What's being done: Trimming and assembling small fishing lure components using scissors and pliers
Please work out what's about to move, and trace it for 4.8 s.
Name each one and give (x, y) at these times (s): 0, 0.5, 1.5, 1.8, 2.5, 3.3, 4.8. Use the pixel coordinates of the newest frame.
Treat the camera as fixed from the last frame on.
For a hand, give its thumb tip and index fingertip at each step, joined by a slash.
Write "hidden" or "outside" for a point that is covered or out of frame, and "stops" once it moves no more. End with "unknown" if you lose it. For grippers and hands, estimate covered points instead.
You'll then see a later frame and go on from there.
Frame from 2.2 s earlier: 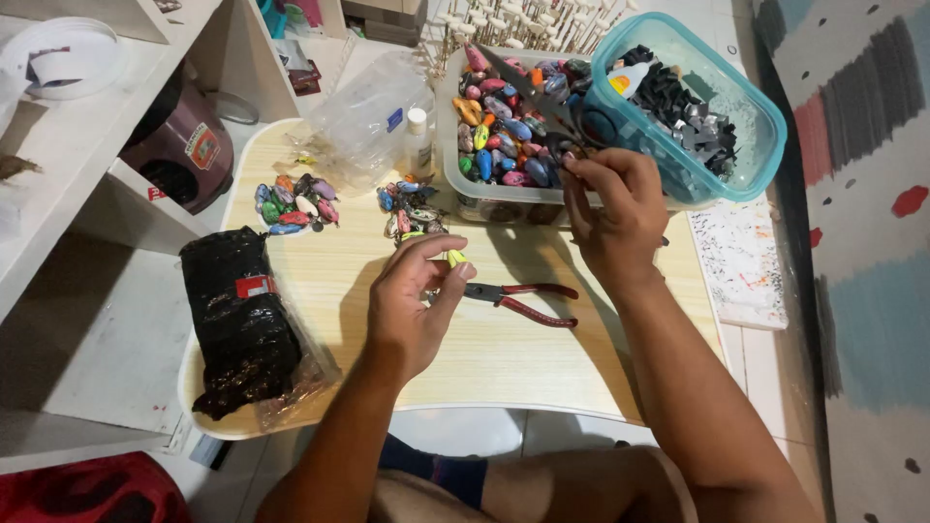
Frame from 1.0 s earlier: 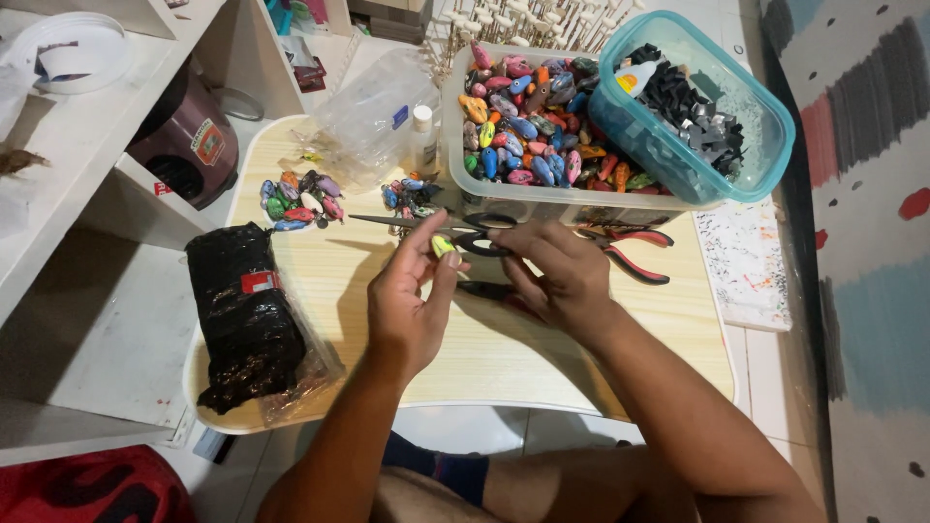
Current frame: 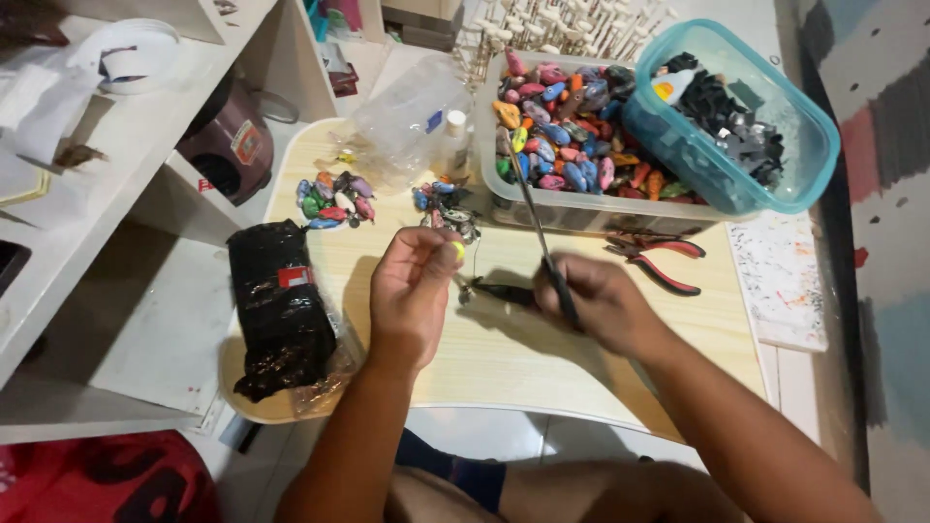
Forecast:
black-handled scissors: (545, 254) (516, 307) (495, 308) (496, 305) (496, 302) (507, 307) (526, 288)
neon yellow lure body: (456, 253) (435, 232) (423, 232) (424, 232) (429, 236) (419, 232) (454, 267)
left hand: (451, 248)/(438, 244) (411, 234)/(426, 204) (405, 236)/(417, 205) (407, 234)/(419, 203) (411, 238)/(424, 207) (402, 232)/(412, 204) (441, 262)/(448, 245)
right hand: (542, 292)/(554, 308) (530, 358)/(545, 373) (507, 354)/(529, 366) (509, 358)/(530, 368) (506, 357)/(536, 365) (526, 358)/(545, 365) (539, 329)/(574, 307)

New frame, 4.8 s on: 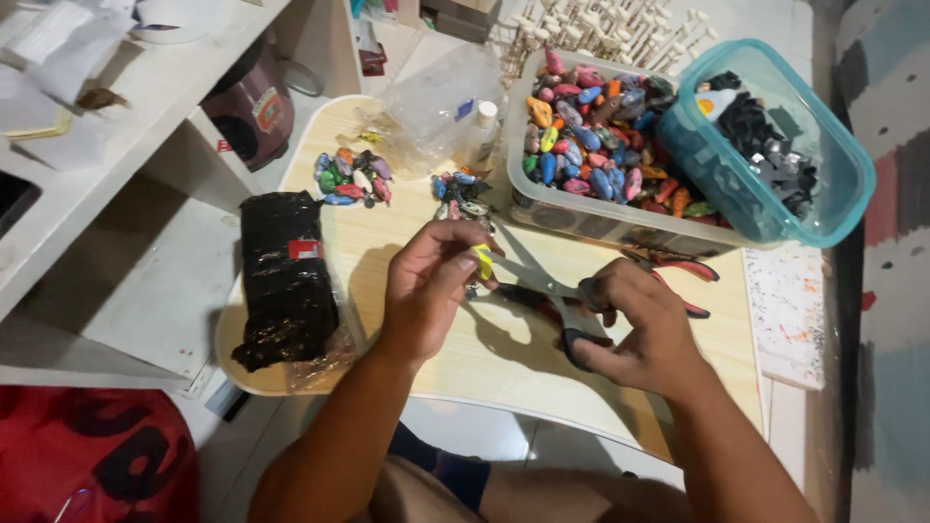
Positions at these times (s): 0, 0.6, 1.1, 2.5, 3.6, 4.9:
black-handled scissors: (552, 291) (545, 290) (547, 290) (544, 292) (572, 265) (573, 261)
neon yellow lure body: (482, 261) (496, 262) (502, 266) (503, 278) (508, 260) (508, 258)
left hand: (471, 256)/(478, 239) (492, 268)/(484, 250) (496, 275)/(484, 260) (494, 279)/(484, 265) (519, 273)/(500, 248) (519, 271)/(514, 240)
right hand: (562, 333)/(598, 315) (550, 333)/(598, 310) (554, 331)/(599, 311) (552, 328)/(598, 320) (574, 317)/(605, 310) (577, 313)/(604, 306)

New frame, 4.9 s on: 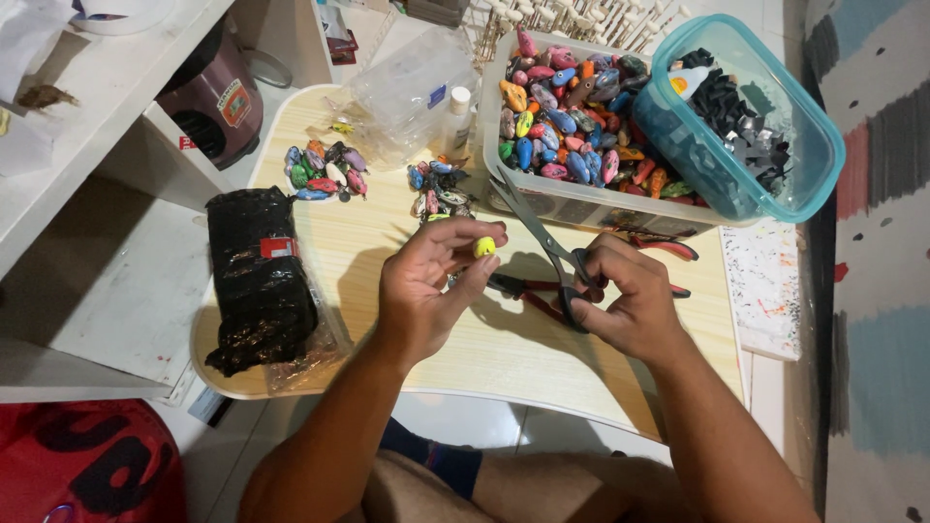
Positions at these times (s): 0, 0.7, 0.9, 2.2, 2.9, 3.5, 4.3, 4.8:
black-handled scissors: (551, 247) (615, 139) (591, 154) stops
neon yellow lure body: (484, 247) (460, 233) (453, 221) (469, 214) (470, 212) (439, 199) (444, 205) (500, 243)
wire rig with hook and swivel: hidden (472, 257) (472, 257) (490, 249) (490, 251) (482, 264) (481, 265) (511, 283)
left hand: (495, 260)/(489, 228) (481, 268)/(471, 229) (460, 269)/(460, 234) (482, 253)/(481, 217) (485, 256)/(484, 221) (470, 243)/(454, 210) (469, 250)/(455, 216) (505, 298)/(503, 265)
right hand: (557, 300)/(583, 292) (621, 193)/(656, 189) (598, 188)/(642, 182) (505, 260)/(490, 257) (495, 268)/(503, 261) (493, 270)/(495, 265) (493, 266)/(497, 263) (510, 251)/(507, 281)

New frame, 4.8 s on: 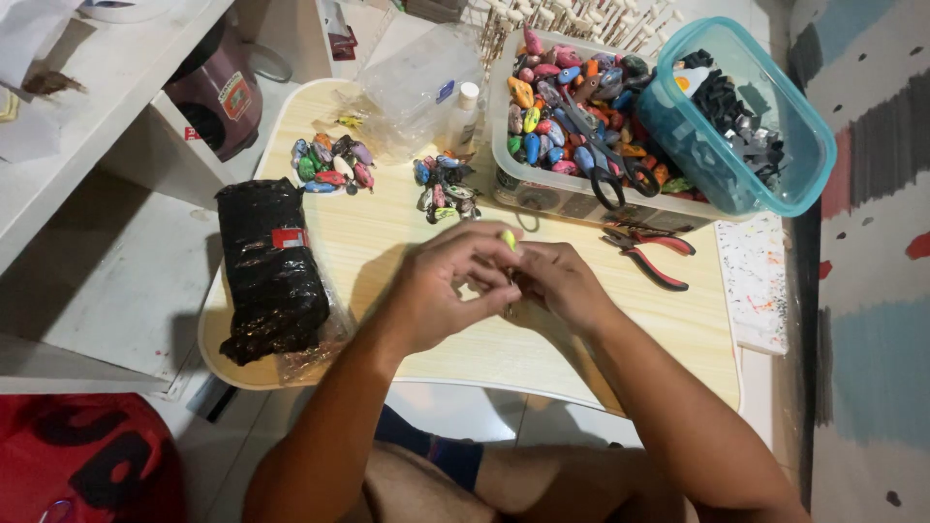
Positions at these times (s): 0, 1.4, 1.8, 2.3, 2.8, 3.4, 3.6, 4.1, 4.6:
neon yellow lure body: (507, 240) (455, 211) (470, 217) (465, 217) (491, 245) stops
wire rig with hook and swivel: (514, 279) (522, 214) (513, 240) (500, 254) (508, 267) stops
left hand: (512, 293)/(511, 261) (459, 222)/(464, 187) (456, 224)/(460, 185) (437, 214)/(458, 187) (466, 239)/(489, 217) (473, 241)/(493, 221) stops
right hand: (514, 247)/(511, 277) (543, 232)/(529, 215) (524, 259)/(522, 236) (509, 270)/(508, 250) (507, 272)/(508, 255) stops

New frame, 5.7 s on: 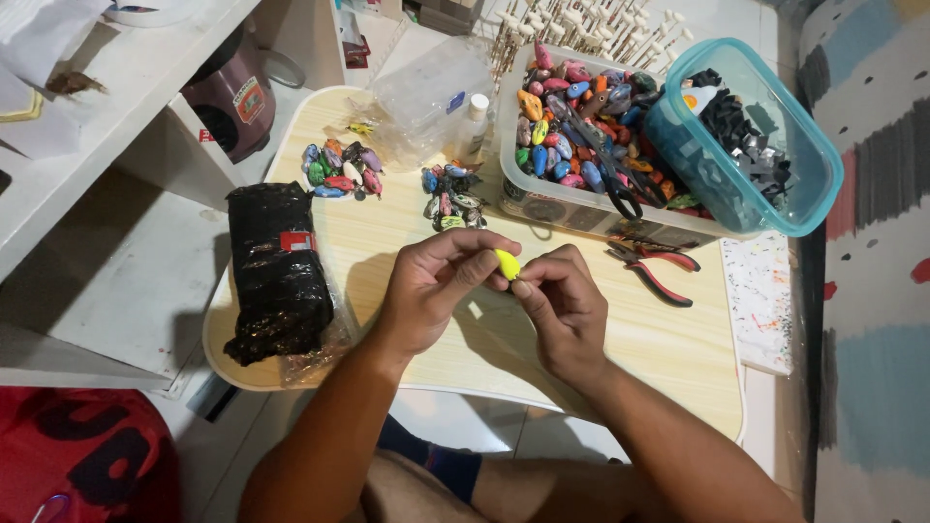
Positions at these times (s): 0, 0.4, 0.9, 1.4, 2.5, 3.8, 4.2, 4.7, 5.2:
neon yellow lure body: (507, 264) (508, 269) (511, 278) (522, 278) (506, 280) (518, 283) (513, 278) (452, 234) (471, 241)
wire rig with hook and swivel: (516, 282) hidden hidden hidden (505, 264) hidden hidden (495, 267) (495, 274)
left hand: (490, 255)/(507, 241) (489, 259)/(503, 245) (496, 274)/(509, 263) (510, 277)/(520, 264) (520, 293)/(502, 265) (523, 293)/(523, 275) (519, 289)/(516, 268) (443, 237)/(446, 210) (447, 239)/(465, 214)
right hand: (519, 282)/(516, 274) (523, 282)/(521, 279) (506, 288)/(504, 282) (510, 287)/(510, 281) (502, 300)/(505, 293) (509, 279)/(505, 265) (502, 283)/(499, 270) (505, 283)/(501, 267) (505, 287)/(506, 275)

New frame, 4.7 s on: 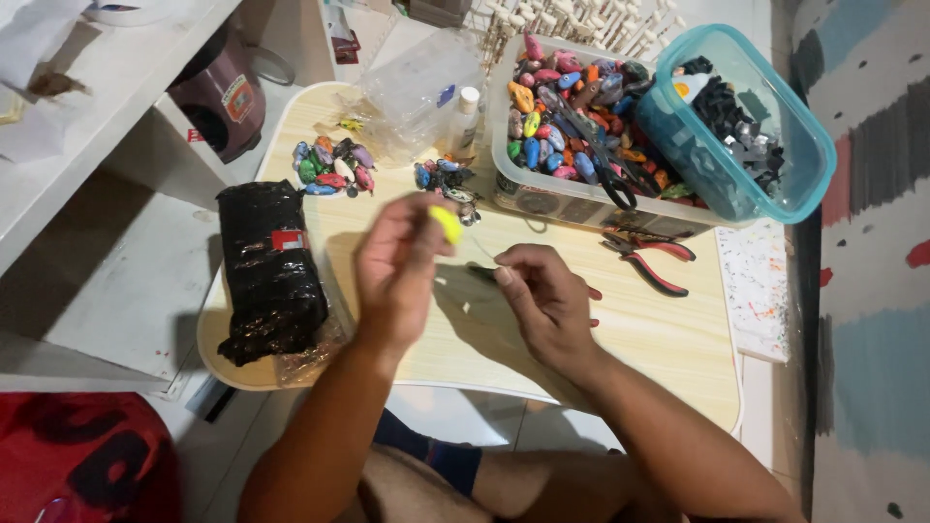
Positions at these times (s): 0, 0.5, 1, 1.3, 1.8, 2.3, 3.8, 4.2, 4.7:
neon yellow lure body: (445, 224) (464, 231) (490, 251) (493, 255) (492, 254) (495, 255) (500, 259) (499, 262) (502, 267)
wire rig with hook and swivel: (490, 257) (489, 264) (497, 271) (500, 275) (501, 274) (504, 274) (507, 302) stops
left hand: (436, 227)/(438, 199) (439, 229)/(458, 203) (470, 247)/(490, 224) (471, 249)/(493, 230) (472, 246)/(493, 229) (478, 249)/(496, 232) (481, 250)/(498, 236) (480, 249)/(497, 237) (486, 257)/(500, 247)
right hand: (500, 273)/(496, 257) (500, 278)/(500, 265) (503, 278)/(503, 266) (503, 278)/(504, 268) (507, 277)/(508, 269) (507, 275)/(506, 267) (505, 275)/(505, 272) (506, 275)/(506, 271) (501, 283)/(504, 279)

